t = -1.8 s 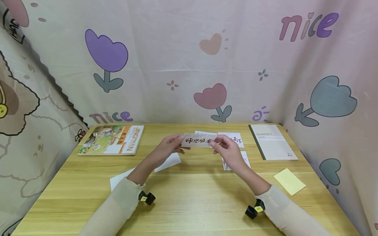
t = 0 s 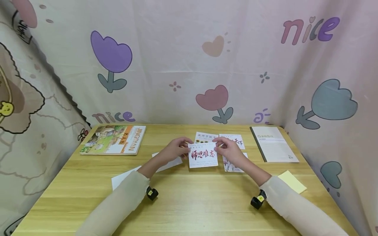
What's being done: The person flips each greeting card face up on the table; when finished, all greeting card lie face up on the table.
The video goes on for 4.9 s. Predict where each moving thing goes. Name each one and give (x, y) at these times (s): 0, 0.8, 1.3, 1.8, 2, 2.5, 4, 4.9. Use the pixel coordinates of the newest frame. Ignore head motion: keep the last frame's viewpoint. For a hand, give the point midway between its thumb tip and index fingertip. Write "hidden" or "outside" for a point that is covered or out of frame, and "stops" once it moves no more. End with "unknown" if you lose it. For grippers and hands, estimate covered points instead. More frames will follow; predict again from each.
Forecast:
greeting card with red calligraphy: (203, 155) (207, 160) (207, 162) (209, 162) (209, 162) (209, 161) (205, 163) (205, 163)
left hand: (188, 147) (194, 155) (193, 156) (194, 157) (194, 157) (195, 152) (149, 155) (150, 157)
right hand: (210, 146) (213, 155) (213, 156) (214, 155) (214, 155) (212, 153) (171, 150) (169, 152)

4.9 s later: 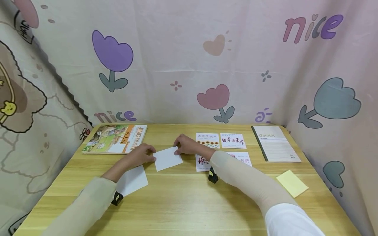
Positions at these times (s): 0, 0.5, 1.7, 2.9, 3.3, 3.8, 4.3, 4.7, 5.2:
greeting card with pink carnations: (168, 159) (168, 158) (167, 158) (170, 155) (183, 159) (190, 153) (188, 154) (191, 138) (191, 136)
left hand: (151, 157) (152, 156) (151, 156) (151, 152) (164, 152) (173, 142) (177, 145) (177, 139) (178, 143)
right hand: (170, 151) (170, 150) (169, 150) (173, 145) (188, 148) (199, 143) (199, 146) (208, 136) (208, 137)

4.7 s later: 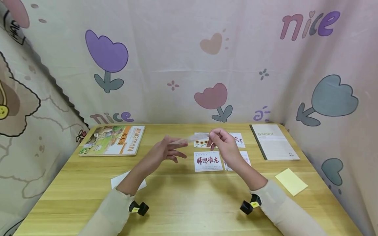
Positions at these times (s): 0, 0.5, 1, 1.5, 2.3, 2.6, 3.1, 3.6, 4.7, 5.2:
greeting card with pink carnations: (189, 139) (189, 136) (187, 136) (188, 147) (181, 140) stops
left hand: (174, 139) (175, 144) (168, 133) (170, 139) (166, 133) (166, 134) (166, 135) (162, 140) (108, 177) (110, 179)
right hand: (206, 136) (206, 137) (201, 137) (195, 137) (185, 133) (185, 133) (184, 135) (173, 137) (132, 172) (134, 173)

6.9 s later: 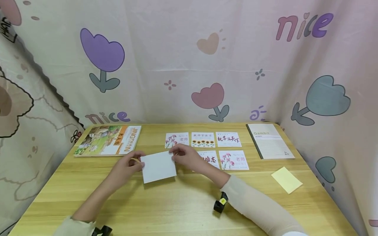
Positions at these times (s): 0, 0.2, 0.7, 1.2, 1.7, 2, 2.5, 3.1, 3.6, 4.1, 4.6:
greeting card with plum blossoms: (158, 167) (171, 162) (188, 153) (186, 158) (184, 156) (185, 150) (190, 145) (184, 144) (180, 162) (172, 163) (176, 161)
left hand: (140, 161) (153, 156) (169, 147) (171, 149) (173, 149) (171, 147) (173, 153) (164, 141) (170, 150) (155, 156) (160, 153)
right hand: (166, 157) (178, 152) (195, 142) (193, 147) (196, 146) (199, 142) (201, 139) (198, 141) (187, 148) (179, 154) (182, 153)

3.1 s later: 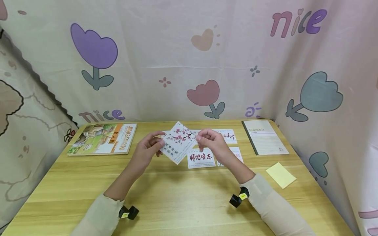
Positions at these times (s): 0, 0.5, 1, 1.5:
greeting card with plum blossoms: (178, 142) (175, 160) (168, 161) (172, 159)
left hand: (159, 139) (165, 148) (151, 154) (156, 151)
right hand: (193, 139) (182, 146) (174, 152) (178, 151)

